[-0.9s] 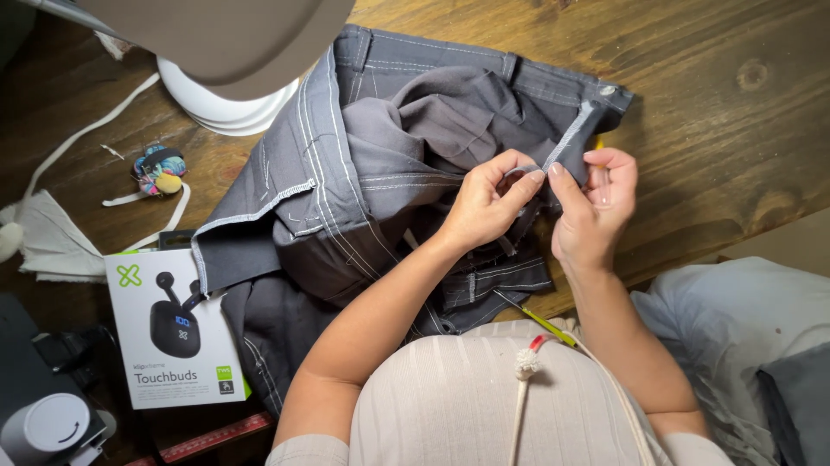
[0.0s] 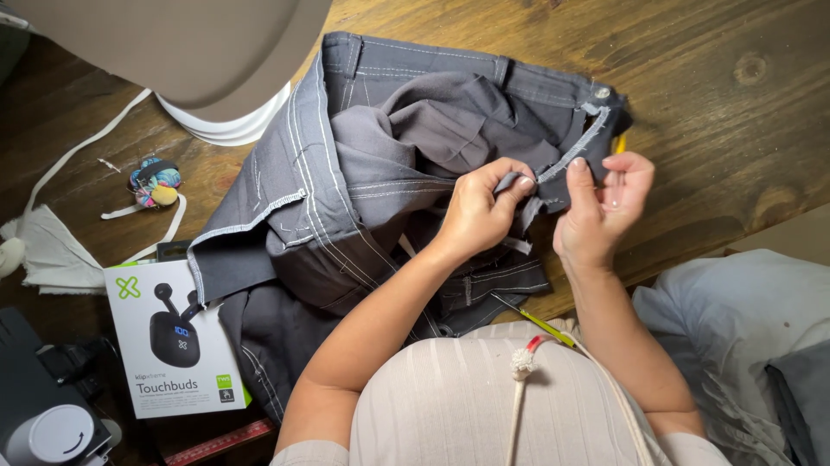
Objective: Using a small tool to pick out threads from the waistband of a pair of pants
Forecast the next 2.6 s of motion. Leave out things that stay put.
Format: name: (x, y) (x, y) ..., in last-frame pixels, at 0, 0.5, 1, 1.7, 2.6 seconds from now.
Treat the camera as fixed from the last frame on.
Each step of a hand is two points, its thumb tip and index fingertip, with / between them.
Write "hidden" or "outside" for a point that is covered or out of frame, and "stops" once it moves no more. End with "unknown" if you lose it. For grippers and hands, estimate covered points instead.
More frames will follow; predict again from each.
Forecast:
yellow seam ripper with clear handle: (619, 160) (582, 217) (630, 148) (553, 218) (546, 216)
left hand: (528, 180)/(534, 180) (526, 167)/(530, 168) (524, 166)/(524, 180) (519, 158)/(521, 175) (517, 155)/(513, 177)
right hand: (585, 160)/(613, 168) (587, 242)/(583, 211) (578, 161)/(616, 156) (555, 220)/(556, 213) (543, 220)/(544, 212)

